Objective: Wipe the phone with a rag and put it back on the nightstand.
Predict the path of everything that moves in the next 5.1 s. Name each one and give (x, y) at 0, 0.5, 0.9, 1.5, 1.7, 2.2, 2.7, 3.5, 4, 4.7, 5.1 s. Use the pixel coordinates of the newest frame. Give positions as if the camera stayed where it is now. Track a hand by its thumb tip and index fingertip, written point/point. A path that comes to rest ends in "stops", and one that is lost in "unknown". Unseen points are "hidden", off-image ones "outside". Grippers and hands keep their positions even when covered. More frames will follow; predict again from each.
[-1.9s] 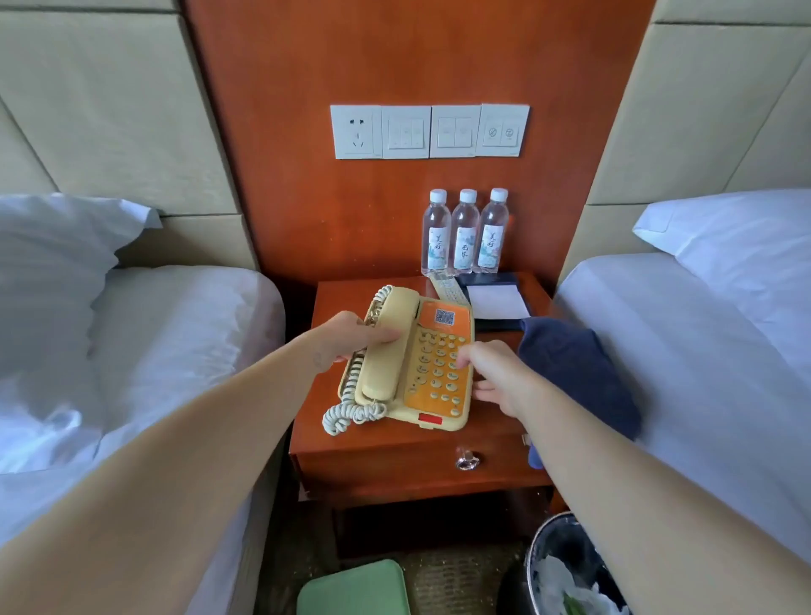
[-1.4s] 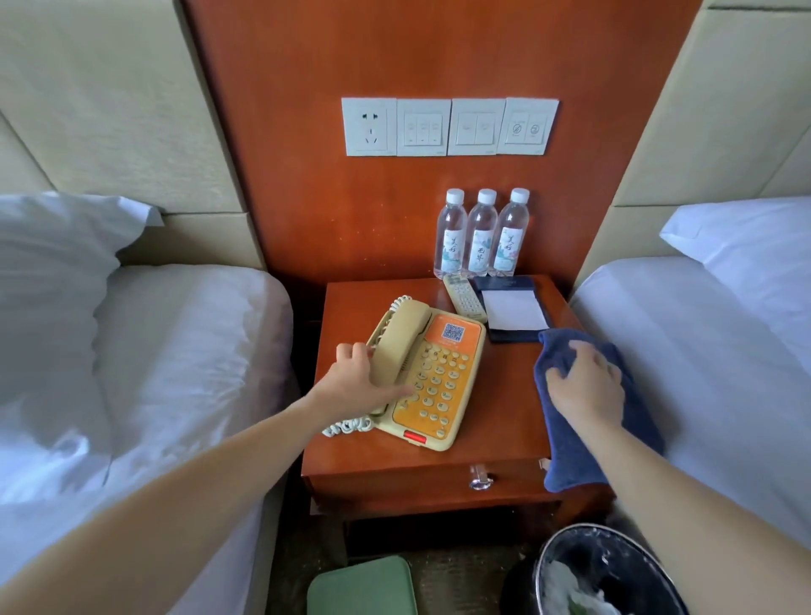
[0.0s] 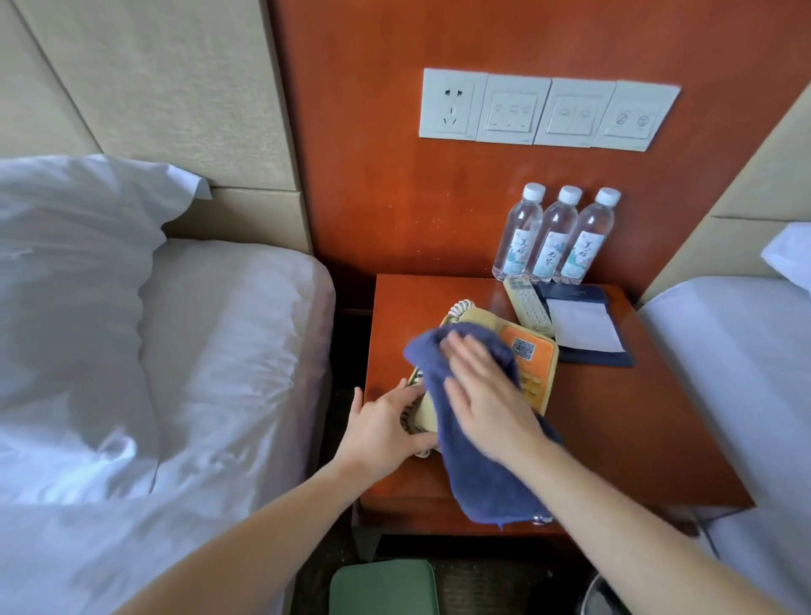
cream and orange telephone base: (517, 368) (523, 409) (543, 476) stops
cream telephone handset: (431, 403) (465, 338) (456, 362) (483, 381) (494, 356) (510, 365) (503, 352) (529, 325) (531, 316) (566, 288) (584, 324)
blue rag: (482, 431) (484, 446) (508, 472) (508, 440) (530, 415) (563, 425) (575, 442) (556, 381) (561, 376) (563, 403) (599, 401)
left hand: (441, 431)/(424, 373) (441, 457)/(411, 382) (422, 384)/(433, 362) (492, 395)/(504, 379) (507, 381)/(500, 347) (495, 387)/(512, 371) (476, 367)/(489, 380) (508, 334)/(509, 375) (502, 325)/(504, 354) (520, 330)/(529, 333) (552, 373)/(539, 334)
right hand: (454, 369)/(450, 337) (440, 405)/(436, 367) (480, 435)/(470, 402) (504, 360)/(534, 319) (527, 343)/(540, 302) (568, 339)/(577, 310) (580, 324)/(562, 316) (602, 282)/(552, 293) (557, 283)/(536, 293) (584, 310)/(546, 317) (609, 274)/(602, 278)

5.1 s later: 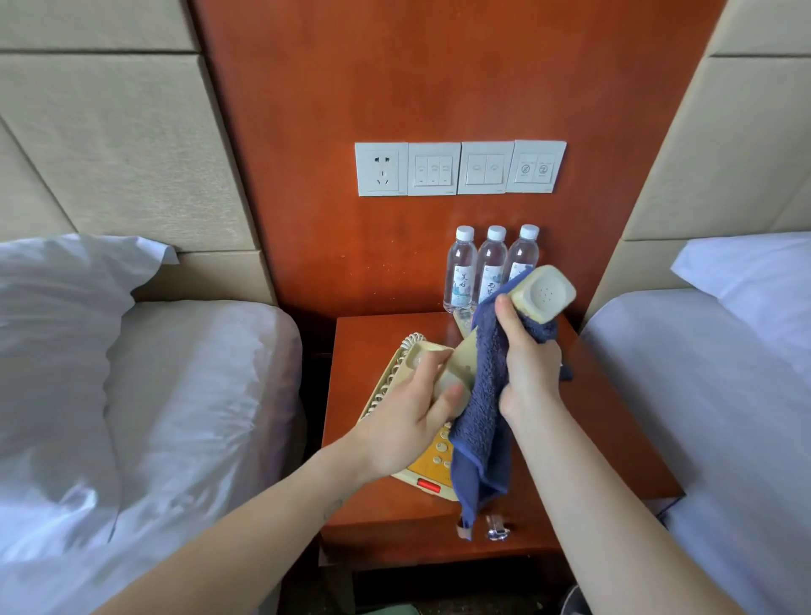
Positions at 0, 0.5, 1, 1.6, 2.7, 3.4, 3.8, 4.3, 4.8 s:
cream telephone handset: (488, 340) (467, 322) (387, 321) (253, 217) (388, 395) (356, 421) (346, 410) (360, 411) (363, 407)
blue rag: (488, 399) (444, 447) (464, 466) (568, 459) (528, 445) (515, 469) (580, 461) (571, 425) (501, 454)
left hand: (460, 383)/(455, 353) (422, 318)/(419, 320) (386, 304)/(398, 312) (252, 203)/(252, 215) (405, 405)/(404, 394) (368, 425)/(363, 413) (357, 408)/(342, 399) (369, 394)/(346, 367) (381, 441)/(371, 429)
right hand: (501, 296)/(503, 300) (425, 352)/(419, 355) (401, 414)/(410, 406) (541, 410)/(566, 420) (482, 412)/(477, 393) (473, 422)/(475, 373) (540, 432)/(528, 418) (530, 359)/(523, 348) (389, 444)/(384, 427)

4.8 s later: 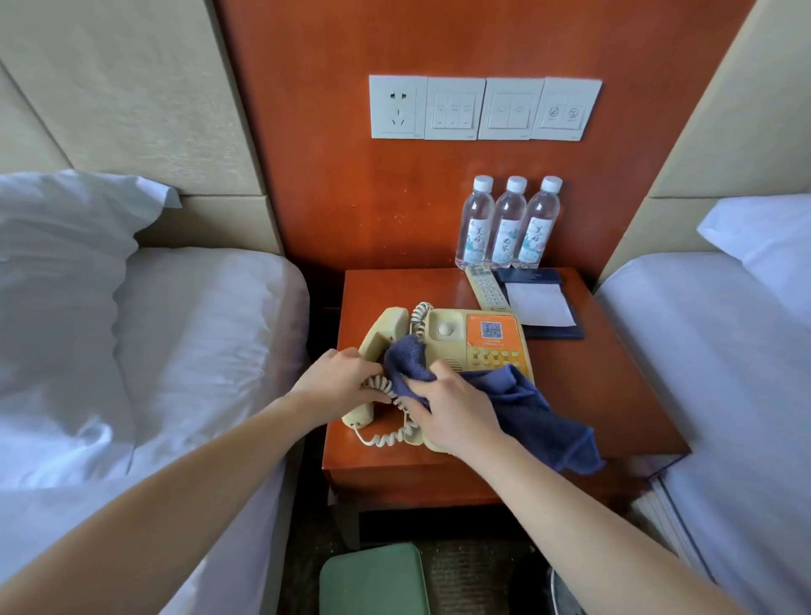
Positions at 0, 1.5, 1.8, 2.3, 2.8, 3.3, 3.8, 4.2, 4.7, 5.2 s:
blue rag: (513, 406) (494, 362) (507, 376) (517, 383) (519, 372) (525, 418) (513, 446) (487, 429) (487, 429) (506, 416)
left hand: (392, 390)/(381, 379) (420, 428)/(414, 336) (424, 424)/(414, 330) (413, 424)/(420, 339) (426, 431)/(421, 334) (426, 431)/(421, 335) (412, 438)/(416, 336) (404, 436)/(416, 337) stops
right hand: (401, 392)/(395, 377) (412, 343)/(423, 342) (412, 361)/(424, 356) (477, 312)/(479, 312) (442, 347)/(438, 342) (447, 387)/(447, 359) (436, 441)/(432, 428) (430, 381)/(431, 339) (487, 428)/(500, 391) (445, 320)/(442, 307)

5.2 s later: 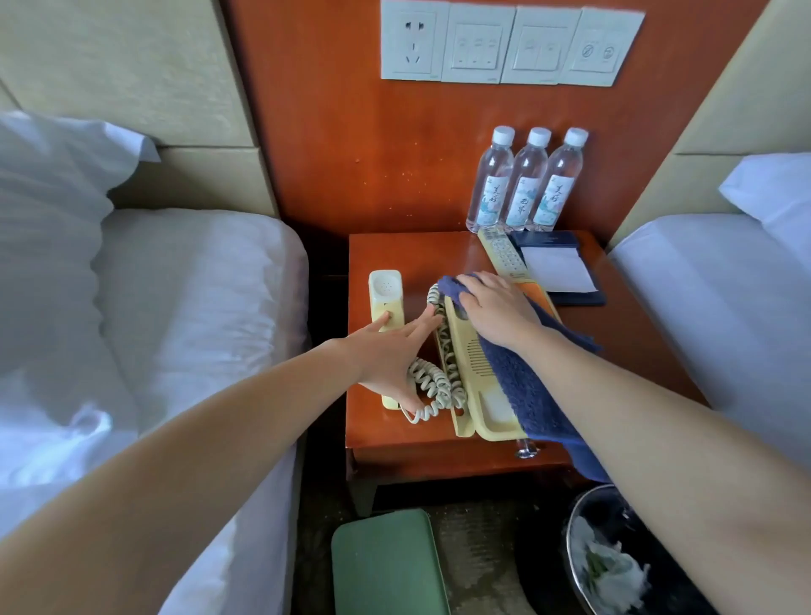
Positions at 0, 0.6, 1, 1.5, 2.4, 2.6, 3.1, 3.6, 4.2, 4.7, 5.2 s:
cream and orange telephone base: (488, 364) (488, 364) (488, 364) (488, 364) (488, 364) (488, 364) (483, 357) (476, 378) stops
blue rag: (532, 387) (550, 387) (558, 416) (476, 420) (575, 408) (592, 392) (555, 410) (533, 340) (554, 363) (520, 341) (522, 357)
left hand: (424, 410)/(444, 309) (430, 408)/(445, 310) (433, 409)/(473, 318) (440, 403)/(470, 325) (440, 400)/(437, 312) (447, 366)/(434, 317) (438, 343)/(442, 303) (440, 338)/(439, 297) (439, 341)/(434, 300) (444, 420)/(410, 333) (425, 419)/(395, 330)
right hand: (467, 288)/(460, 273) (512, 287)/(521, 268) (563, 378)/(575, 360) (481, 437)/(467, 388) (577, 340)/(582, 327) (559, 300)/(564, 292) (564, 322)/(570, 312) (471, 272)/(471, 290) (497, 284)/(497, 286) (430, 298)/(424, 297) (430, 318)/(432, 328)

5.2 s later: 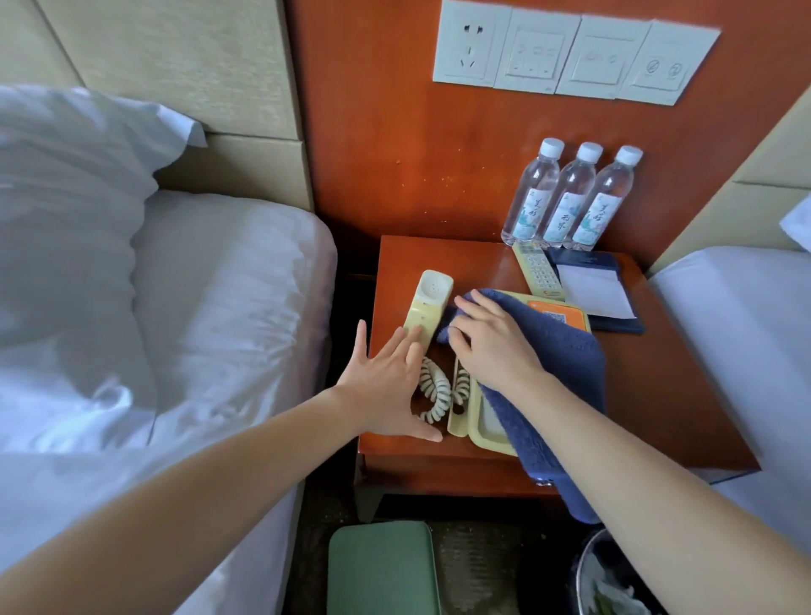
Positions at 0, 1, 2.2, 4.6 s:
cream and orange telephone base: (492, 406) (492, 406) (490, 325) (472, 315)
blue rag: (551, 380) (542, 446) (563, 410) (479, 390)
left hand: (443, 433)/(420, 337) (433, 364)/(468, 337) (572, 310)/(554, 323) (492, 282)/(488, 270)
right hand: (457, 329)/(458, 339) (498, 449)/(481, 446) (598, 330)/(589, 318) (453, 431)/(452, 397)

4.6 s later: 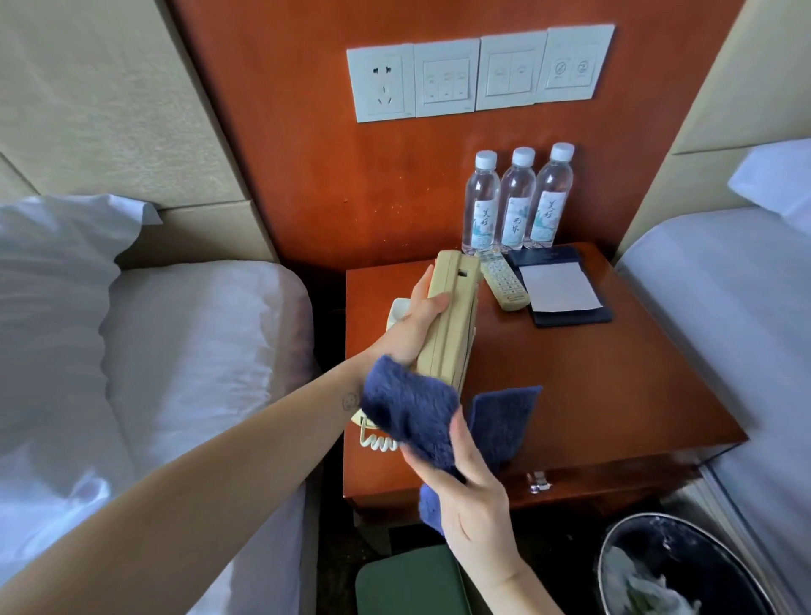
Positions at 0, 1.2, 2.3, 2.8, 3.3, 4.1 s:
cream and orange telephone base: (449, 330) (450, 356) (462, 345) (494, 375) (526, 394) (448, 384)
cream telephone handset: (393, 330) (393, 330) (393, 330) (393, 330) (393, 330) (344, 388)
blue rag: (437, 418) (490, 429) (385, 490) (613, 388) (604, 368) (604, 368)
left hand: (440, 306)/(438, 292) (455, 294)/(455, 259) (470, 291)/(455, 259) (512, 292)/(484, 252) (567, 324)/(550, 293) (361, 391)/(349, 395)
right hand: (427, 459)/(410, 431) (487, 322)/(477, 322) (465, 448)/(455, 428) (680, 314)/(672, 293) (575, 337)/(549, 361) (500, 349)/(492, 366)

